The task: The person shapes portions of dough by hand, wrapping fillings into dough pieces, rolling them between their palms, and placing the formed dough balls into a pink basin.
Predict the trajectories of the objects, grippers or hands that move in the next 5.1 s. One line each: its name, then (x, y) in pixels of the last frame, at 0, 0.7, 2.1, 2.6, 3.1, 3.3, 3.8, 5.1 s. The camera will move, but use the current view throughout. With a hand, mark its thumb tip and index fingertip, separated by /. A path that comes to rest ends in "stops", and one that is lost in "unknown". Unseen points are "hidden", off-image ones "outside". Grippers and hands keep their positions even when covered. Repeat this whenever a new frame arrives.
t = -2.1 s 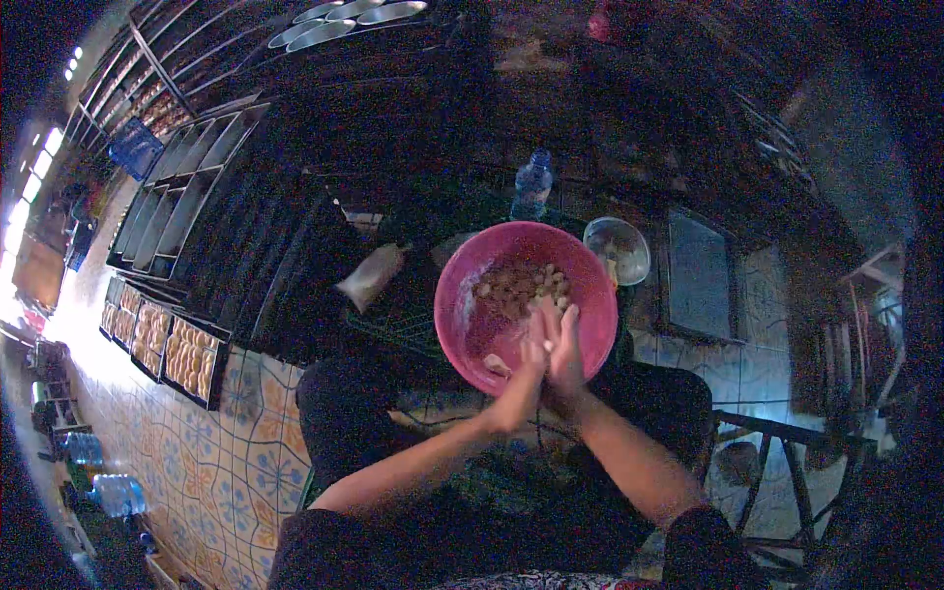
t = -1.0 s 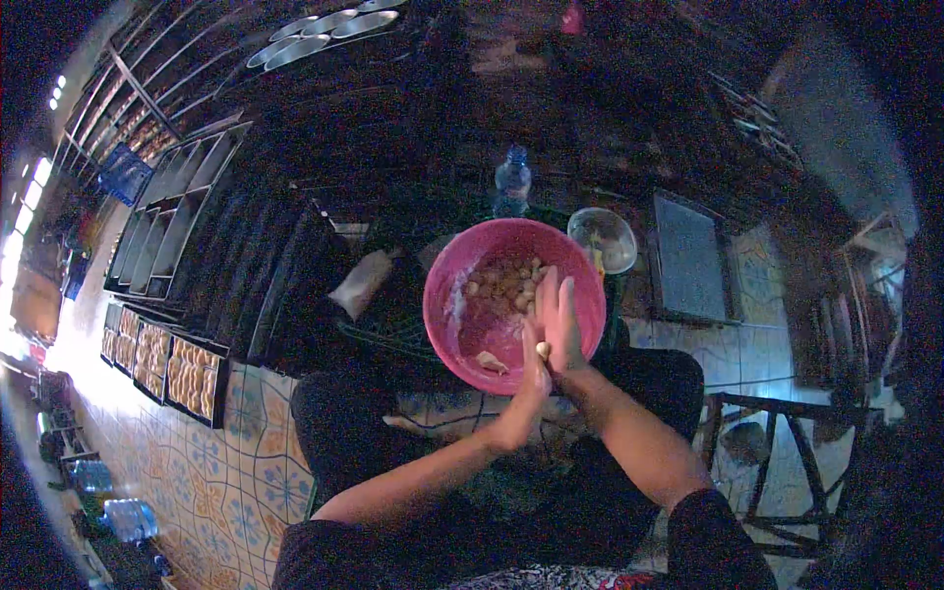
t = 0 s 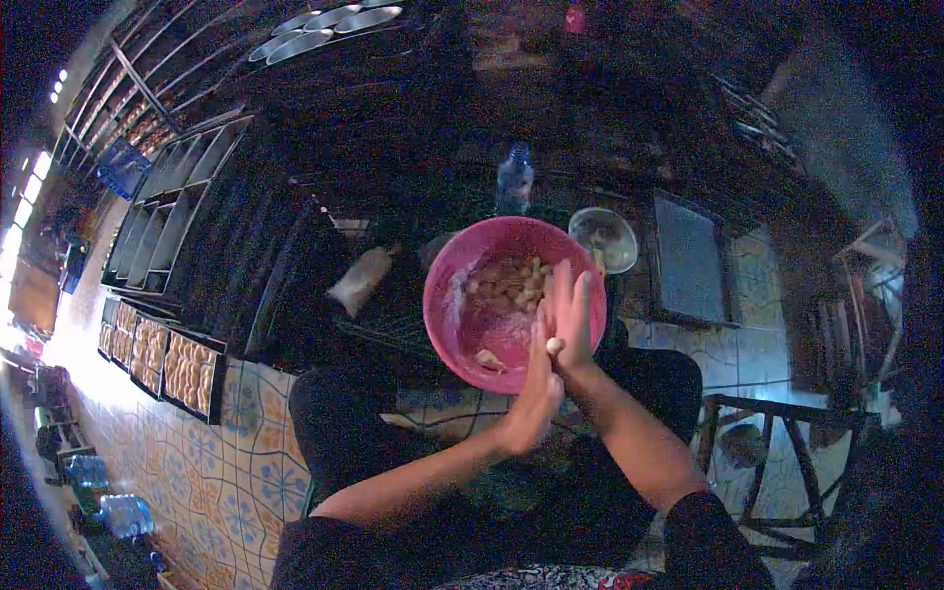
small pale dough ball: (553, 345) hidden (516, 317) (510, 315) (522, 316) (523, 309) (511, 309) (532, 306)
left hand: (551, 361)/(540, 318) (514, 316)/(511, 286) (512, 320)/(513, 323) (517, 314)/(512, 315) (520, 312)/(519, 318) (517, 306)/(518, 311) (510, 307)/(510, 307) (479, 328)/(476, 326)
right hand: (587, 274)/(558, 258) (542, 298)/(510, 296) (526, 328)/(523, 307) (520, 324)/(523, 306) (529, 324)/(529, 307) (529, 313)/(527, 300) (527, 317)/(524, 298) (534, 308)/(533, 298)

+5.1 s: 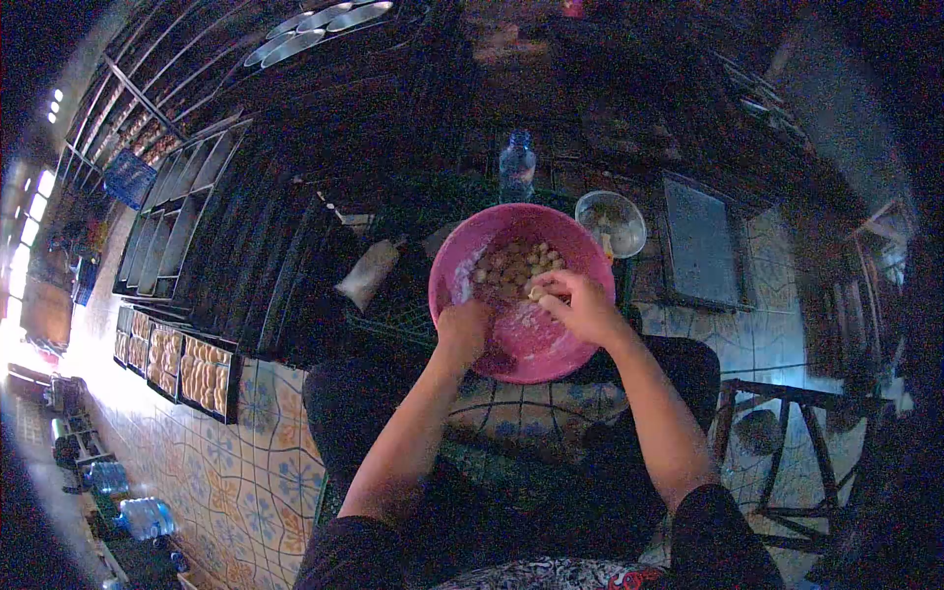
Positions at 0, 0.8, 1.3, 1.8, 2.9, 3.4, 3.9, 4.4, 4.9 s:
small pale dough ball: (535, 294) (528, 288) (526, 291) (522, 287) (517, 282) (525, 298) (526, 297) (528, 291) (519, 282)
left hand: (485, 317)/(482, 315) (521, 285)/(515, 276) (522, 292)/(515, 281) (510, 277)/(527, 277) (510, 279)/(516, 280) (517, 288)/(514, 276) (515, 292)/(508, 275) (512, 289)/(505, 277) (515, 284)/(509, 273)
right hand: (538, 295)/(537, 285) (532, 288)/(533, 278) (530, 285)/(531, 286) (527, 290)/(522, 273) (531, 286)/(531, 263) (528, 303)/(528, 284) (531, 305)/(529, 282) (532, 304)/(534, 286) (531, 292)/(529, 266)

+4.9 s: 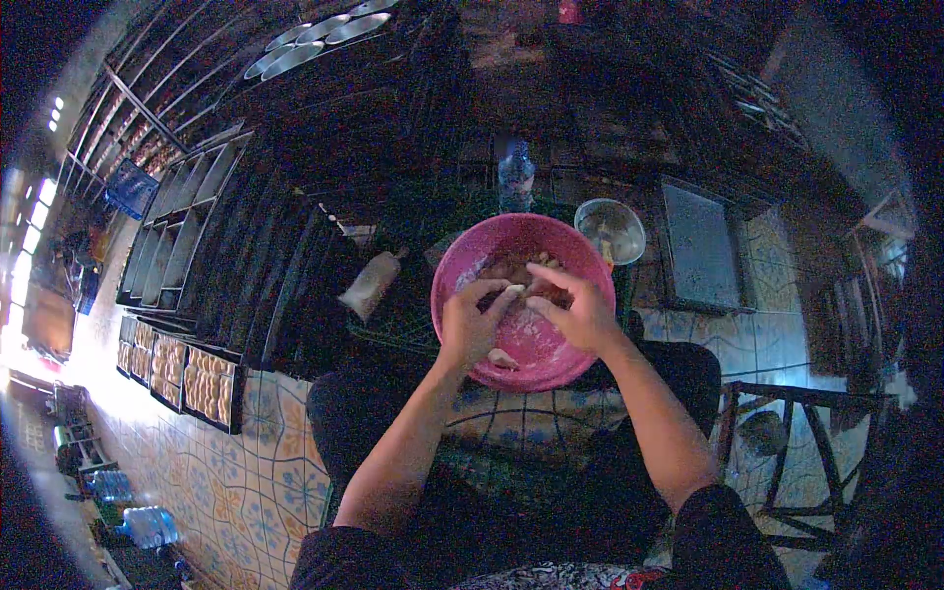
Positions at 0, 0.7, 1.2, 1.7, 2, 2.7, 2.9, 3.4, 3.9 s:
small pale dough ball: (519, 292) (513, 291) (531, 293) (523, 312) (526, 308) (534, 311) (523, 300) (523, 306) (530, 295)
left hand: (515, 294)/(509, 283) (499, 288)/(505, 283) (518, 292)/(521, 288) (512, 297)/(515, 294) (519, 299)/(509, 293) (534, 310)/(528, 308) (523, 306)/(515, 302) (519, 304)/(518, 302) (523, 296)/(517, 283)
right hand: (531, 301)/(528, 276) (525, 299)/(524, 288) (532, 304)/(536, 286) (523, 319)/(530, 303) (527, 321)/(533, 304) (533, 321)/(545, 308) (535, 313)/(538, 291) (531, 317)/(531, 295) (535, 294)/(537, 285)

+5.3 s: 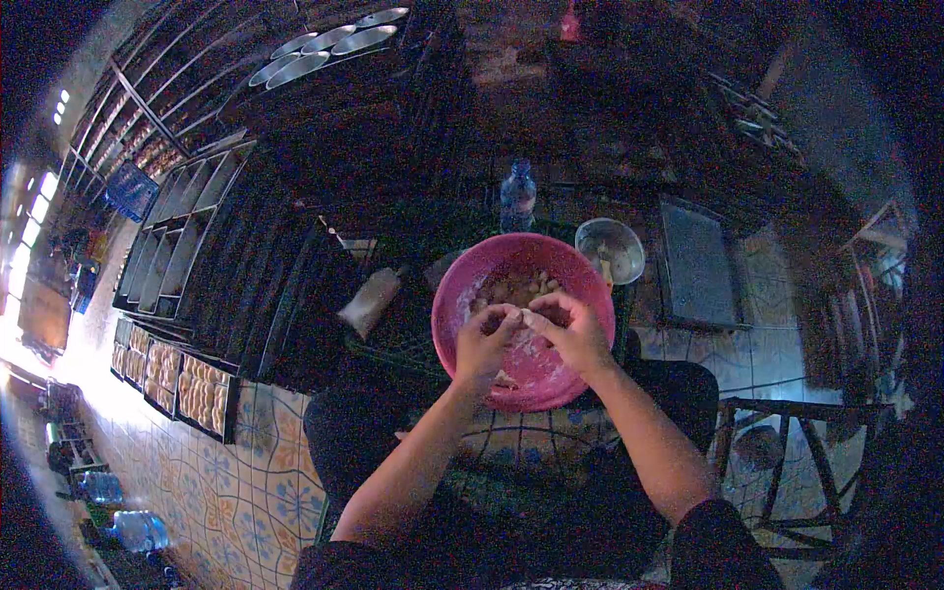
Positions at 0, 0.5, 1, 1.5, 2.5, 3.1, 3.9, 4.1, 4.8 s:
left hand: (514, 309)/(515, 306) (524, 316)/(522, 303) (517, 315)/(511, 305) (503, 304)/(505, 304) (514, 310)/(530, 320) (513, 309)/(528, 318) (527, 320)/(526, 318) (519, 315)/(519, 315) (524, 316)/(515, 309)
right hand: (530, 313)/(532, 304) (544, 305)/(544, 293) (529, 310)/(526, 304) (522, 320)/(526, 304) (522, 330)/(532, 318) (525, 333)/(530, 310) stops

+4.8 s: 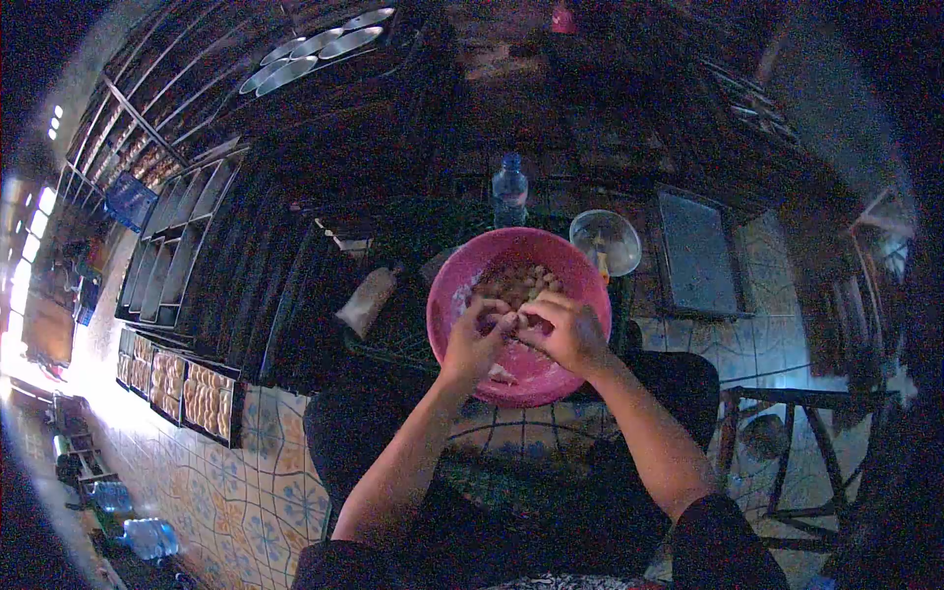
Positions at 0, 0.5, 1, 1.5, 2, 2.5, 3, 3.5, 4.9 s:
right hand: (522, 332)/(525, 310) (517, 332)/(514, 307) (521, 334)/(515, 308) (519, 336)/(523, 318) (519, 331)/(518, 308) (522, 329)/(522, 310) (523, 327)/(526, 304) (522, 326)/(525, 305) (521, 312)/(521, 292)

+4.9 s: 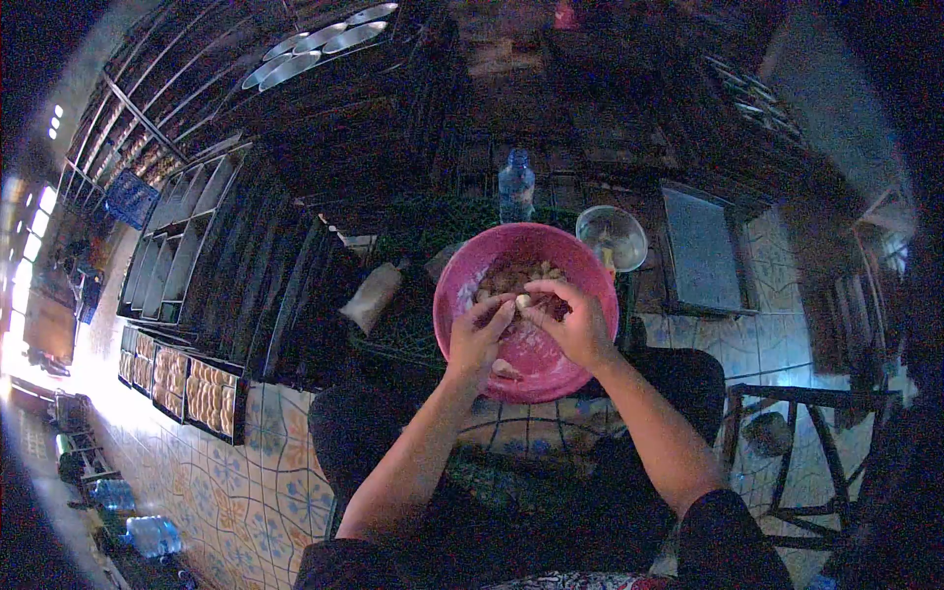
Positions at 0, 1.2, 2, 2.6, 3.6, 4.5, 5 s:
small pale dough ball: (522, 301) (522, 310) (533, 314) (529, 315) (528, 315) (573, 293) (574, 309)
left hand: (511, 303)/(510, 293) (506, 305)/(516, 304) (520, 308)/(527, 310) (515, 306)/(518, 300) (516, 321)/(515, 300) (493, 325)/(485, 307) (502, 340)/(490, 330)
right hand: (530, 307)/(530, 286) (527, 321)/(526, 296) (535, 323)/(530, 299) (532, 319)/(537, 303) (536, 320)/(548, 311) (570, 287)/(574, 287) (565, 306)/(565, 297)

